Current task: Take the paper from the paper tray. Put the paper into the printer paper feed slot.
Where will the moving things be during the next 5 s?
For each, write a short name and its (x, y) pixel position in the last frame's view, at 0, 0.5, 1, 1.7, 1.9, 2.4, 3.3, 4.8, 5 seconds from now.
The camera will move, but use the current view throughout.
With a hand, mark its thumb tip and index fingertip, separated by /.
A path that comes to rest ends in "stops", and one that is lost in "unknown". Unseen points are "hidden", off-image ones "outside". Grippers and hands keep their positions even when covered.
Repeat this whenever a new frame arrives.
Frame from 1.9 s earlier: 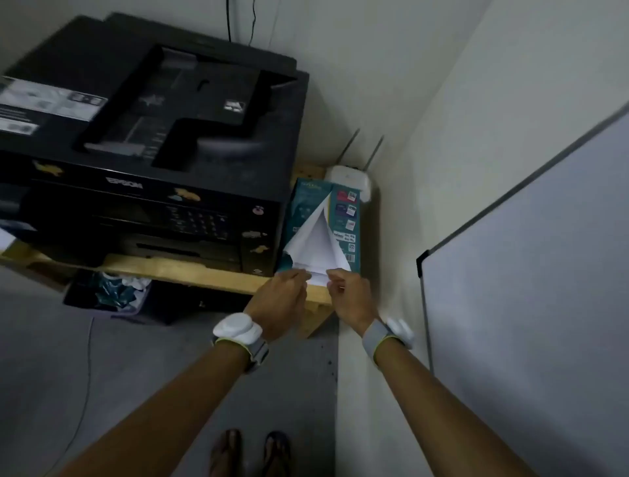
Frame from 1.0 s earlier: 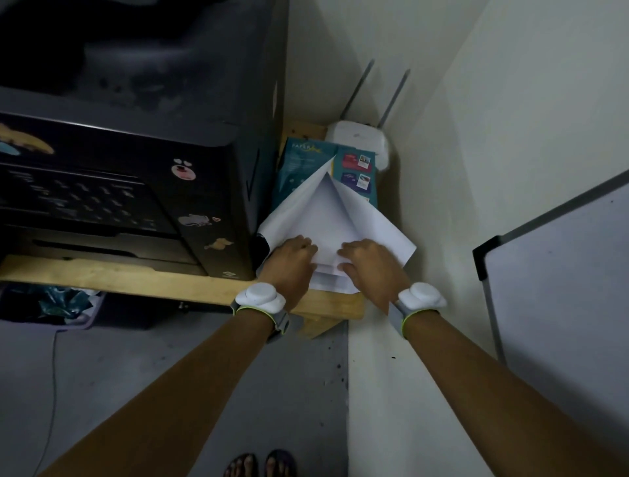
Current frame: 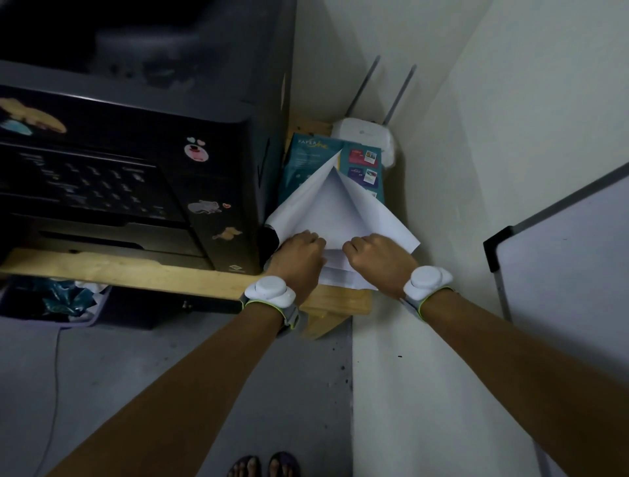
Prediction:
stack of white paper: (335, 226) (358, 215) hidden hidden hidden outside outside outside outside
left hand: (321, 254)/(320, 249) (310, 227)/(323, 233) unknown
right hand: (372, 260)/(366, 261) (408, 200)/(400, 197) unknown

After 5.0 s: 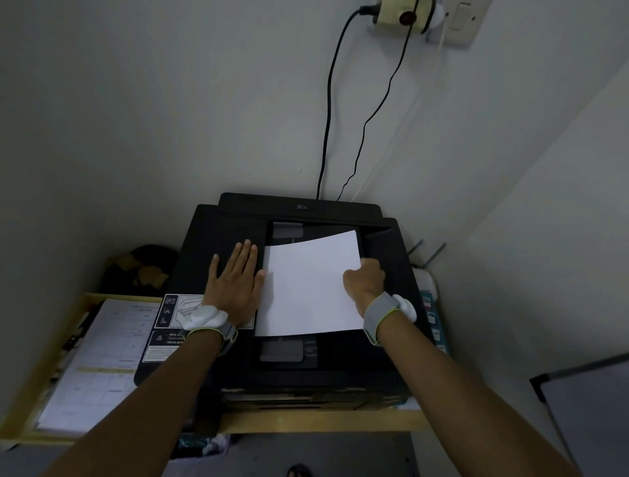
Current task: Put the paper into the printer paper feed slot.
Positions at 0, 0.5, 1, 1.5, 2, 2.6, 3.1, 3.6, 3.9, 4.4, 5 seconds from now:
left hand: (259, 270)/(250, 246) (260, 270)/(250, 246) (261, 270)/(254, 245) (282, 240)/(281, 220) (280, 247)/(283, 228) (279, 260)/(281, 237) (269, 284)/(263, 257) (261, 311)/(255, 280) (262, 309)/(256, 279) (262, 309)/(255, 280) (374, 352)/(372, 321)
right hand: (356, 277)/(349, 272) (340, 276)/(356, 262) (282, 343)/(283, 307) (278, 353)/(281, 311) (280, 345)/(290, 305) (283, 328)/(309, 291) (287, 327)/(310, 294) (360, 324)/(365, 310) (357, 323)/(368, 309) (339, 316)/(358, 290) (434, 361)/(441, 325)

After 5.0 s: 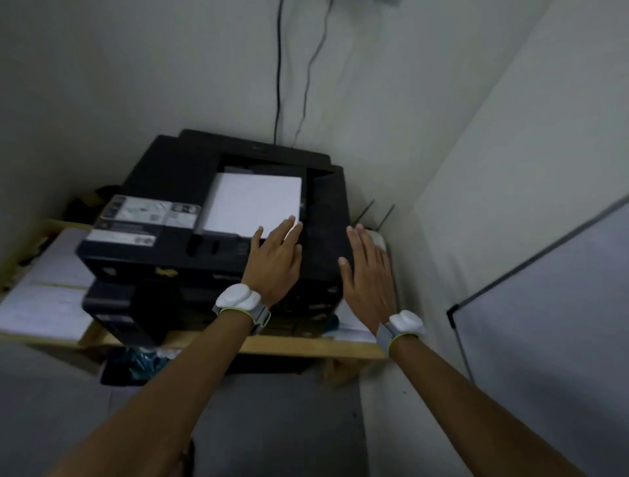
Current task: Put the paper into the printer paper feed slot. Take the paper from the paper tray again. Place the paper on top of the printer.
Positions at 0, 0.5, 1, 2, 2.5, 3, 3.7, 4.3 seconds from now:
stack of white paper: hidden hidden (358, 306) (357, 306) (359, 303) (386, 300) (457, 245) (281, 175)
left hand: (296, 248)/(298, 225) (375, 335)/(378, 309) (354, 331)/(358, 311) (352, 325)/(353, 319) (353, 327)/(356, 319) (368, 328)/(378, 329) (433, 242)/(423, 238) (226, 146)/(231, 144)
right hand: (346, 258)/(354, 229) (406, 332)/(402, 310) (377, 329)/(372, 322) (378, 327)/(380, 328) (378, 319)/(377, 317) (403, 309)/(402, 303) (546, 177)/(531, 185) (311, 169)/(311, 154)

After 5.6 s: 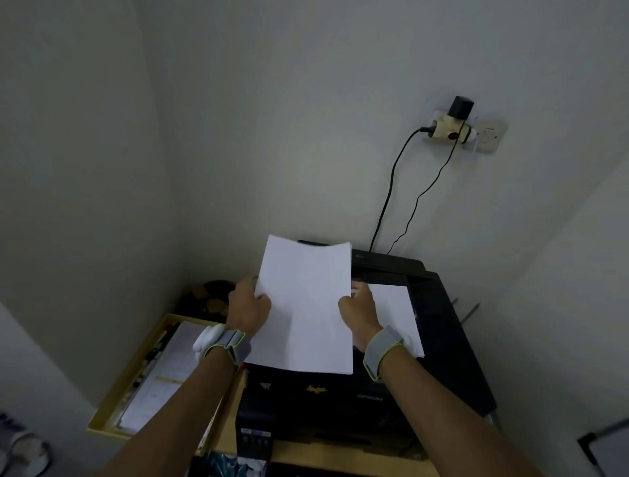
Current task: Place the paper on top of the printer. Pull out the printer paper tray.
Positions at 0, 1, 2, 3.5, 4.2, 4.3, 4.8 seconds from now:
stack of white paper: (304, 307) (294, 314) stops
black printer paper tray: (344, 440) (344, 440) (344, 440) (338, 447) outside outside outside
left hand: (260, 297)/(259, 280) (262, 320)/(250, 293) (354, 472)/(357, 466) (325, 458)/(335, 463) outside outside outside
right hand: (345, 303)/(344, 286) (326, 320)/(333, 297) (416, 467)/(408, 422) (389, 453)/(356, 472) outside outside outside

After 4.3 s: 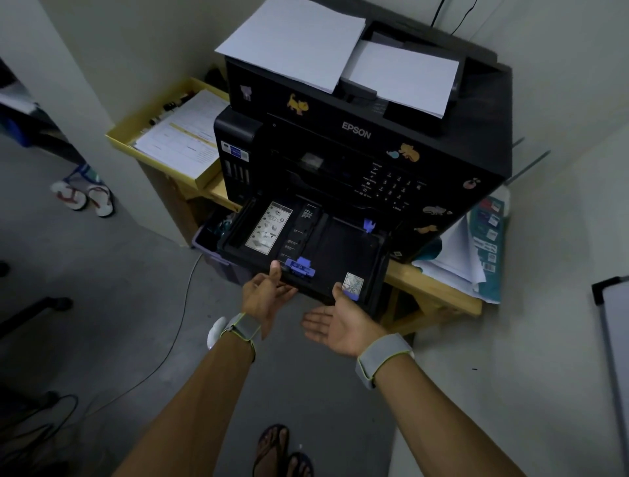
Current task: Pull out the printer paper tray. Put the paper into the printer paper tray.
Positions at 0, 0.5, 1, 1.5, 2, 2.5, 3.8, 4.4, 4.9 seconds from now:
stack of white paper: (295, 41) (295, 41) (295, 41) (295, 37) outside outside (308, 269) (312, 258) (318, 261)
left hand: (279, 264)/(282, 273) (276, 214)/(279, 229) outside (252, 10)/(237, 29) outside outside (262, 288)/(261, 253) (260, 261)/(262, 242) (267, 260)/(271, 242)
right hand: (333, 282)/(310, 315) (349, 213)/(320, 241) (354, 30)/(346, 47) (331, 53)/(349, 63) (344, 20)/(351, 9) (325, 17)/outside (352, 294)/(344, 280) (350, 290)/(347, 283) (354, 294)/(360, 287)

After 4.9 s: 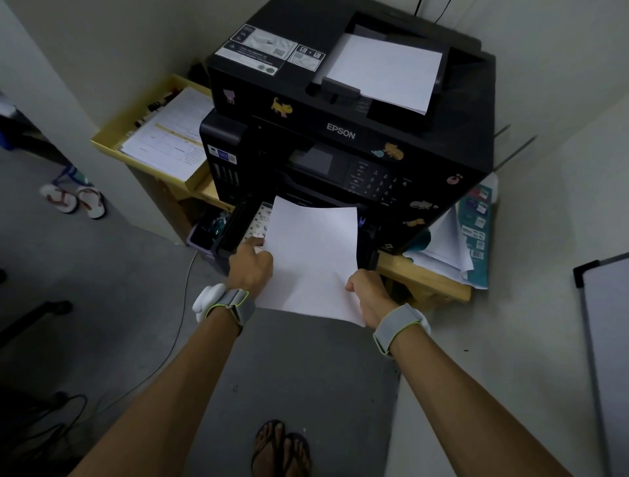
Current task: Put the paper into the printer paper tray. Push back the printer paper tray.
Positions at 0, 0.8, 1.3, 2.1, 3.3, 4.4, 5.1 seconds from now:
stack of white paper: (311, 260) (313, 257) (315, 242) (307, 227) (313, 208) (313, 208) hidden
black printer paper tray: (251, 228) (251, 228) (251, 228) (251, 228) (294, 244) (315, 189) (315, 193)
left hand: (260, 261)/(264, 243) (266, 266)/(269, 245) (263, 245)/(273, 223) (261, 235)/(274, 220) (229, 240)/(245, 258) (266, 176)/(264, 196) (272, 159)/(281, 175)
right hand: (347, 289)/(353, 281) (352, 285)/(347, 270) (348, 271)/(346, 259) (339, 245)/(348, 237) (345, 272)/(312, 291) (381, 214)/(342, 228) (384, 198)/(347, 216)

